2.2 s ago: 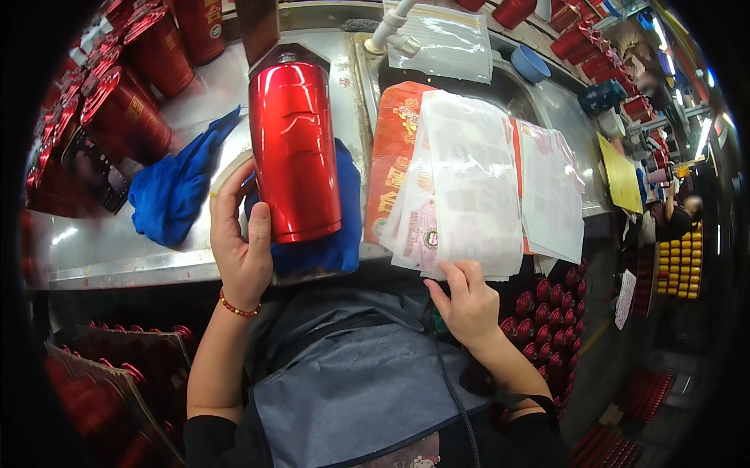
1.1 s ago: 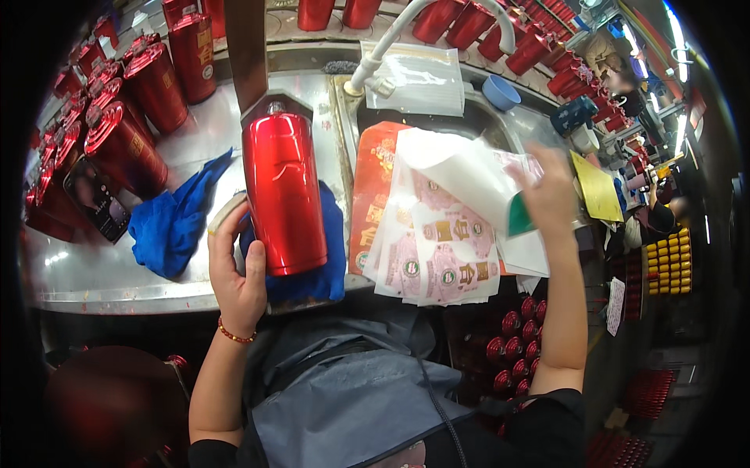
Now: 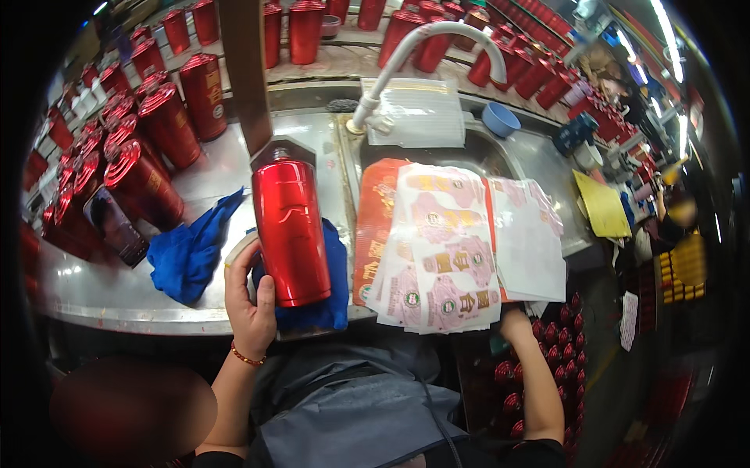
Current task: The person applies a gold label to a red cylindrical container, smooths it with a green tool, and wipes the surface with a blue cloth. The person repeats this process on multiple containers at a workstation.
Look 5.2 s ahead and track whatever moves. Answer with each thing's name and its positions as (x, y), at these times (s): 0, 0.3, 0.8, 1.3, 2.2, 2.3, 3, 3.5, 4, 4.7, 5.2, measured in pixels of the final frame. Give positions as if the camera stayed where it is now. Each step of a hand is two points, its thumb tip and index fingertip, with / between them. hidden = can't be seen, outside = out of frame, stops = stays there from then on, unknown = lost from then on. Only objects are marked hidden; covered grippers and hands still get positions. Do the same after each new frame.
green squeegee: (498, 344) (544, 320) (455, 188) (455, 167) (363, 266) (354, 244) (346, 243) (344, 245) (342, 248) (374, 323) (375, 311)
gold character label decal: (443, 184) (443, 184) (432, 180) (434, 173) (247, 268) (268, 239) (282, 226) (286, 226) stops
left hand: (267, 276)/(254, 240) (312, 321)/(242, 235) (328, 313)/(249, 222) (327, 313)/(251, 220) (327, 327)/(257, 219) (322, 345)/(262, 219) (328, 280)/(261, 219) (320, 279)/(264, 217) (304, 268)/(261, 221) (280, 261)/(265, 225) (274, 263)/(263, 225)
right hand: (492, 325)/(501, 309) (499, 327)/(487, 324) (424, 188)/(419, 166) (428, 159)/(434, 151) (318, 223)/(313, 220) (311, 202)/(307, 196) (308, 202)/(308, 195) (309, 206)/(305, 195) (304, 202)/(301, 183) (328, 287)/(332, 238) (329, 277)/(326, 242)

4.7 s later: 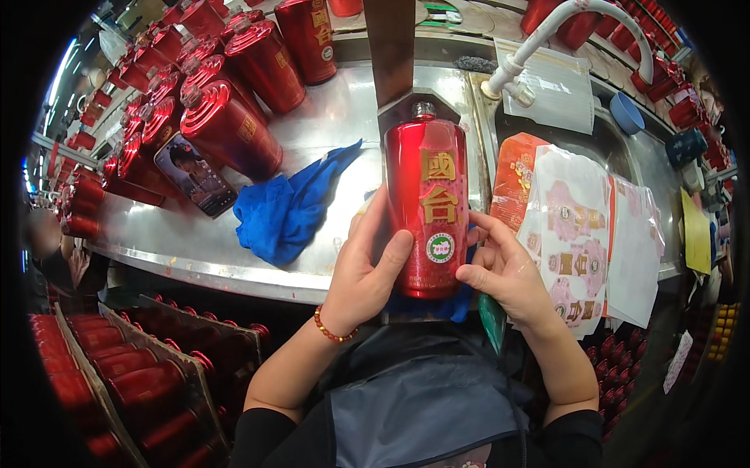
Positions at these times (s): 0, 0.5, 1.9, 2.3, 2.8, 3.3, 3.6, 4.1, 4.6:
green squeegee: (492, 319) (495, 305) (499, 273) (506, 247) (498, 246) (497, 243) (493, 228) (483, 221) (482, 213)
left hand: (407, 234)/(389, 187) (399, 235)/(386, 186) (406, 227)/(391, 185) (404, 175)/(378, 134) (431, 165)/(404, 135) (428, 162)/(405, 133) (426, 166)/(395, 132) (443, 181)/(394, 124) (427, 167)/(398, 129)
right hand: (456, 272)/(463, 214) (458, 261)/(455, 217) (460, 219)/(448, 202) (467, 176)/(456, 155) (454, 181)/(448, 150) (448, 178)/(452, 141) (453, 171)/(453, 125) (449, 154)/(450, 147) (452, 142)/(454, 107)

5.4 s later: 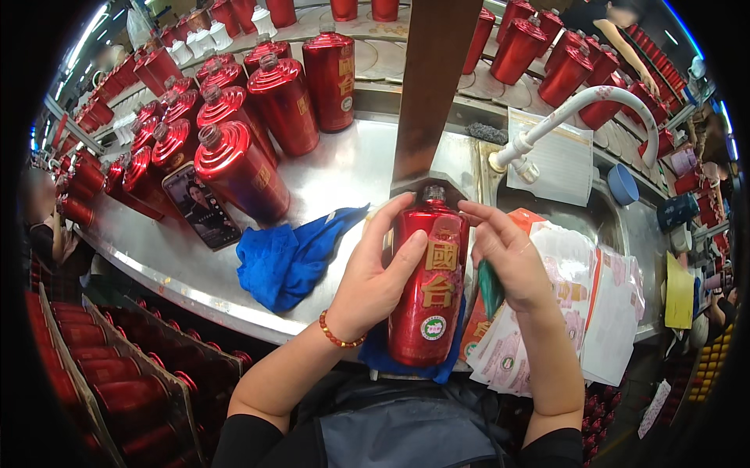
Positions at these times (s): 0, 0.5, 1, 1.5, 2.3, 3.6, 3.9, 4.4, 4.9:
green squeegee: (489, 287) (485, 208) (477, 205) (480, 198) (469, 315) (481, 281) (489, 300) (486, 312) (495, 303)
gold character label decal: (438, 283) (439, 285) (438, 287) (440, 287) (417, 283) (420, 280) (422, 280) (423, 275) (418, 270)
left hand: (423, 238)/(413, 198) (439, 258)/(411, 203) (440, 260)/(412, 204) (441, 262)/(412, 202) (421, 252)/(407, 198) (411, 349)/(375, 237) (408, 381)/(386, 257) (412, 352)/(391, 254) (411, 349)/(392, 250)
right hand: (477, 222)/(462, 205) (480, 221)/(478, 195) (473, 221)/(469, 198) (477, 212)/(475, 192) (456, 261)/(461, 279) (485, 278)/(486, 251) (488, 297)/(497, 278) (484, 307)/(488, 294) (493, 297)/(493, 282)

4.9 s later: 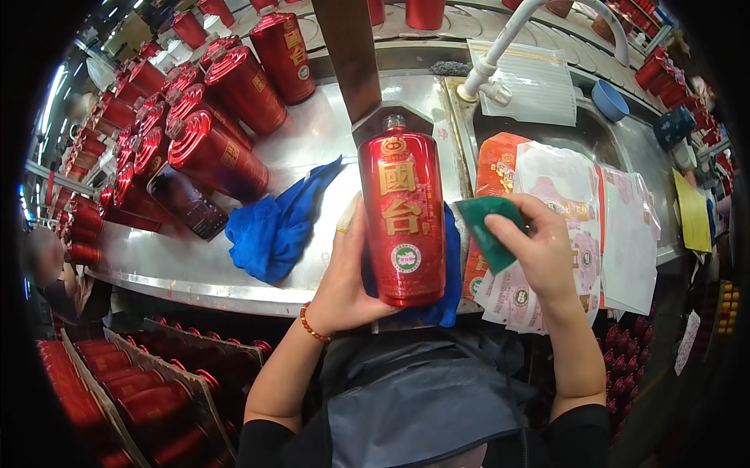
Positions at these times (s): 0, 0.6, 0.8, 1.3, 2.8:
red metallic bottle: (403, 214) (410, 210) (415, 210) (418, 207) (412, 212)
green squeegee: (491, 229) (448, 253) (446, 327) (439, 294) (449, 238)
gold character label decal: (401, 208) (410, 201) (422, 198) (445, 189) (445, 197)
left hand: (414, 296)/(369, 192) (419, 291)/(377, 192) (423, 283)/(379, 193) (437, 278)/(371, 193) (435, 285)/(377, 202)
right hand: (486, 222)/(485, 208) (469, 278)/(445, 263) (469, 324)/(448, 312) (465, 310)/(440, 291) (470, 278)/(432, 249)

